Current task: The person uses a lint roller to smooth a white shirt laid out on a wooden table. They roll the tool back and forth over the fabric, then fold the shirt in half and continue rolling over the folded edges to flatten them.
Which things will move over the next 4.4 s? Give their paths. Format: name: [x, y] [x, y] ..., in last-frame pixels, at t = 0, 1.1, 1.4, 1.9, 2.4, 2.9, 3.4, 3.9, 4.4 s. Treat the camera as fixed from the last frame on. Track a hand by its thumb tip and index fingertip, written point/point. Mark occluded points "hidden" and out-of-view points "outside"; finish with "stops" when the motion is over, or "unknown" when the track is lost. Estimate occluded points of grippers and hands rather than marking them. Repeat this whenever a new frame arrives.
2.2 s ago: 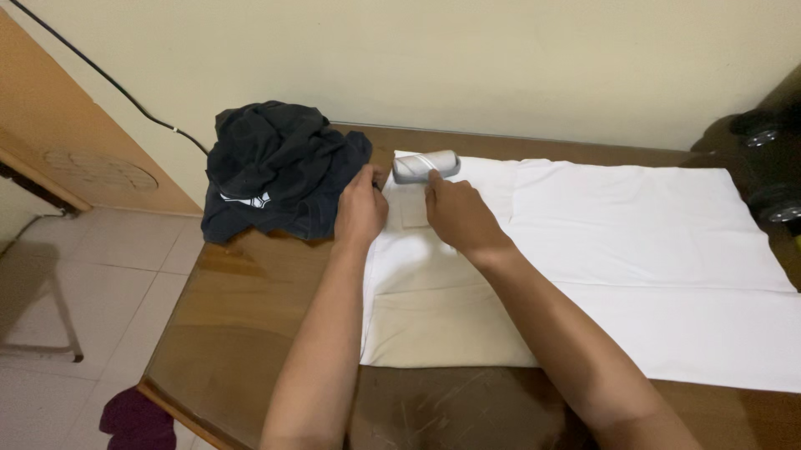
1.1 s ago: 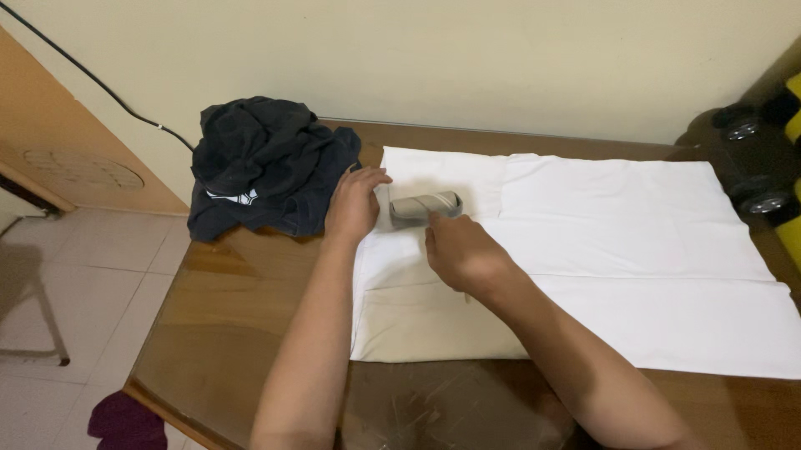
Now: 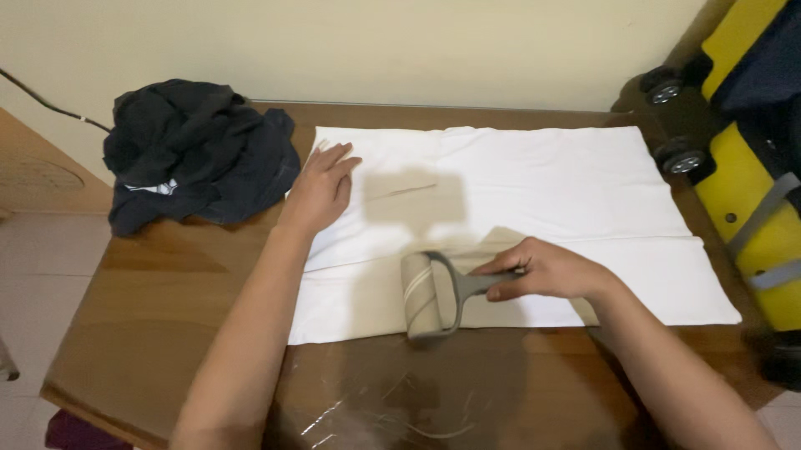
gray lint roller: [441, 292] [534, 249] stops
white shirt: [494, 228] [503, 251] [510, 236] [522, 221] [524, 229] [523, 227] [538, 228] [534, 233] [530, 229]
left hand: [345, 175]/[356, 161] [396, 171]/[372, 155] [384, 158]/[373, 135] [366, 157]/[367, 146] [358, 218]/[360, 211] [358, 229]/[358, 220] [376, 224]/[368, 221] [490, 210]/[481, 181] [388, 185]/[360, 162]
right hand: [488, 300]/[471, 276] [614, 159]/[614, 134] [632, 146]/[636, 128] [668, 158]/[664, 140] [670, 215]/[665, 199] [670, 219]/[654, 203] [681, 219]/[674, 192] [519, 207]/[516, 177] [612, 182]/[620, 157]

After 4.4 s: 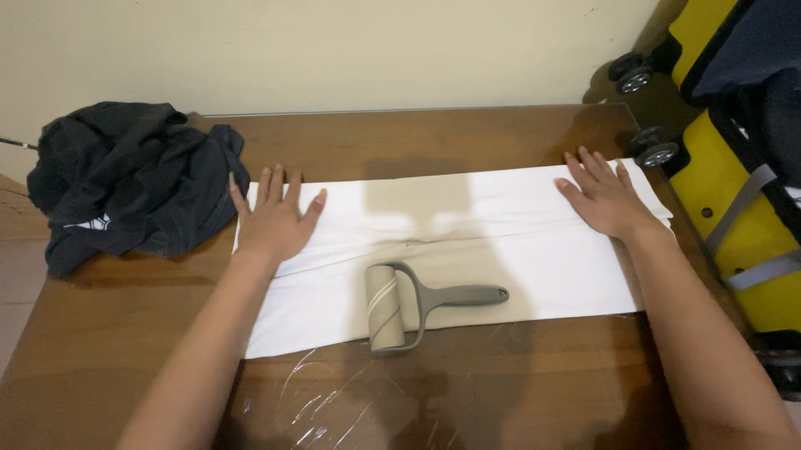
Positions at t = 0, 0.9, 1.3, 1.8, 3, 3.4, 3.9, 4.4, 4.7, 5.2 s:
gray lint roller: [407, 304] [407, 304] [407, 304] [407, 304] [605, 174] [651, 185] [650, 186] [641, 179] [625, 151] [616, 153]
white shirt: [451, 247] [434, 223] [444, 236] stops
left hand: [320, 197]/[293, 171] [258, 152]/[249, 153] [299, 198]/[303, 186] [268, 223]/[287, 207] [425, 195]/[409, 170] [507, 201]/[497, 171] [503, 204]/[495, 178] stops
right hand: [561, 183]/[572, 155] [579, 154]/[584, 151] [514, 182]/[513, 180] [422, 220]/[419, 207] [614, 194]/[619, 172] [653, 199]/[657, 185] [646, 202]/[648, 190] [643, 191]/[643, 181] [624, 167]/[626, 160] [620, 155]/[624, 151]

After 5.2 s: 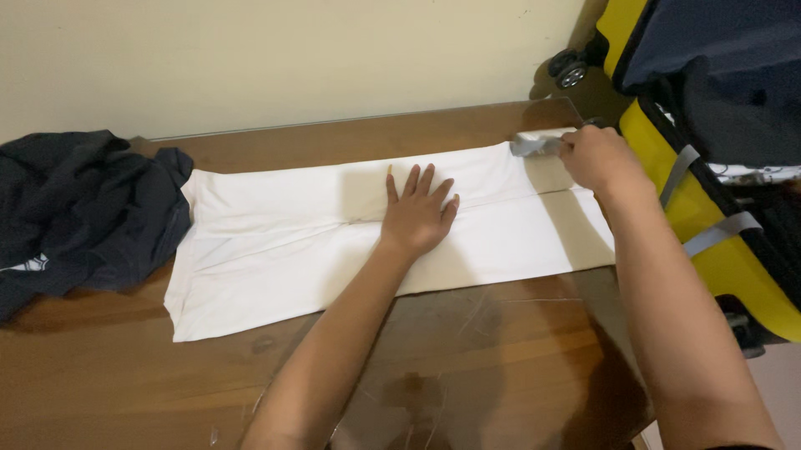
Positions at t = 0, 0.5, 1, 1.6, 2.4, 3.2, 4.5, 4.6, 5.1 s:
gray lint roller: [547, 144] [556, 166] [566, 171] [525, 174] [517, 156] [516, 147] [532, 187] [533, 184] [496, 179]
right hand: [558, 148]/[561, 143] [570, 175]/[573, 167] [581, 186]/[586, 172] [542, 188]/[544, 180] [533, 176]/[531, 163] [527, 168]/[528, 155] [552, 198]/[555, 186] [552, 198]/[554, 183] [511, 194]/[513, 188]

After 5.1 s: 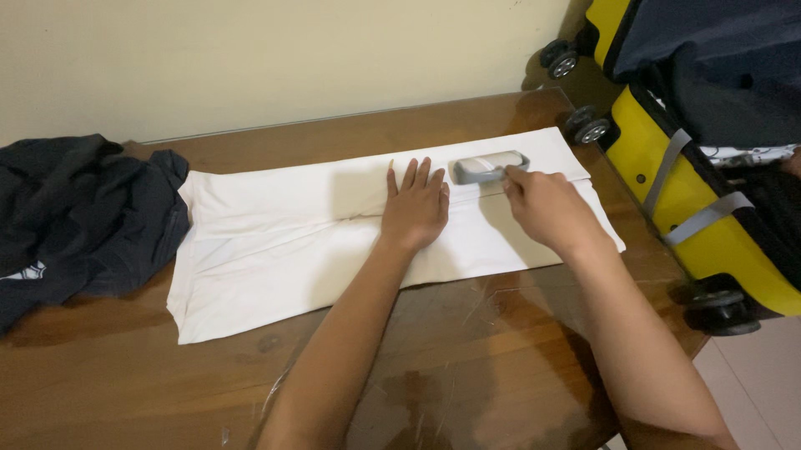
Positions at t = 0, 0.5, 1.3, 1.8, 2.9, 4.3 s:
gray lint roller: [492, 170] [485, 161] [477, 140] [485, 165] [513, 172] [457, 176]
left hand: [444, 191]/[439, 171] [443, 191]/[435, 170] [444, 192]/[435, 171] [443, 193]/[435, 172] [439, 203]/[428, 174] [408, 197]/[392, 175]
right hand: [507, 184]/[509, 179] [499, 183]/[498, 176] [484, 166]/[487, 149] [502, 183]/[500, 175] [524, 185]/[526, 178] [469, 190]/[469, 187]

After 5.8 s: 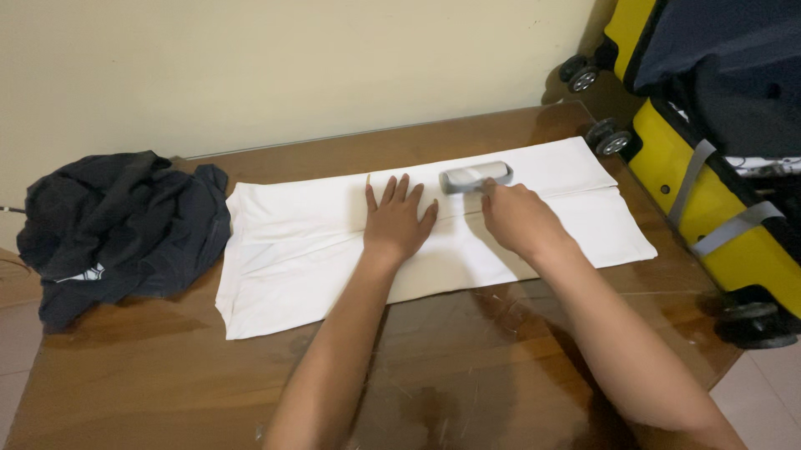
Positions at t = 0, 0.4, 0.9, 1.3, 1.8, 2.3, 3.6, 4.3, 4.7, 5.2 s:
gray lint roller: [477, 180] [487, 199] [483, 197] [453, 208] [447, 197] [434, 172] [440, 188] [444, 209] [434, 210] [413, 222]
left hand: [434, 206]/[418, 185] [433, 206]/[416, 185] [409, 198]/[396, 175] [400, 202]/[382, 182] [396, 202]/[383, 182] [396, 201]/[384, 183] [395, 202]/[382, 184] [384, 198]/[377, 186] [360, 217]/[353, 193] [360, 217]/[349, 193]
right hand: [488, 198]/[492, 195] [499, 215]/[501, 211] [493, 213]/[493, 204] [467, 228]/[466, 214] [457, 214]/[458, 206] [445, 193]/[446, 186] [455, 199]/[459, 211] [456, 225]/[459, 230] [444, 232]/[448, 229] [423, 239]/[432, 251]

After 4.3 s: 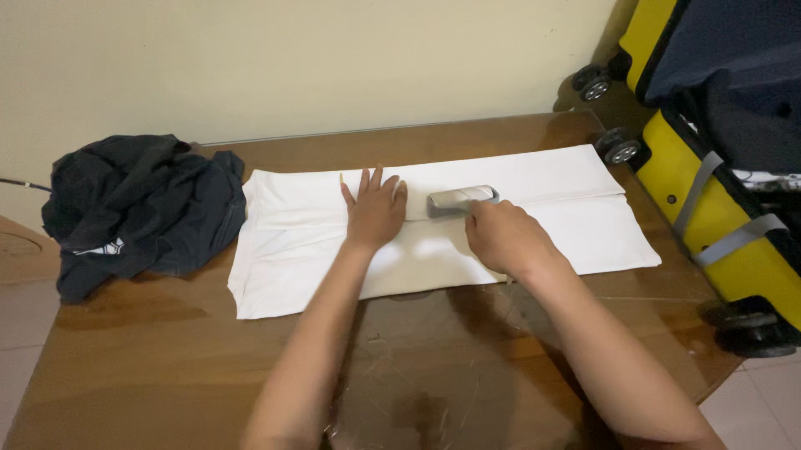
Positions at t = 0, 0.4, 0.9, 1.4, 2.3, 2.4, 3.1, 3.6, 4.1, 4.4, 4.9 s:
gray lint roller: [463, 202] [453, 203] [433, 214] [421, 182] [418, 172] [416, 174] [426, 197] [429, 204] [428, 207] [391, 191] [380, 208]
left hand: [402, 191]/[395, 180] [379, 209]/[372, 185] [379, 209]/[369, 186] [382, 207]/[369, 184] [381, 208]/[369, 185] [381, 209]/[369, 185] [380, 207]/[368, 184] [379, 203]/[368, 180] [447, 271]/[419, 219] [396, 246]/[379, 203] [381, 254]/[370, 214]
right hand: [474, 218]/[476, 224] [462, 225]/[466, 223] [442, 230]/[449, 243] [427, 203]/[433, 197] [425, 185]/[429, 189] [422, 182]/[428, 191] [437, 215]/[442, 227] [424, 226]/[438, 215] [447, 212]/[434, 215] [456, 202]/[451, 193] [432, 239]/[422, 213]

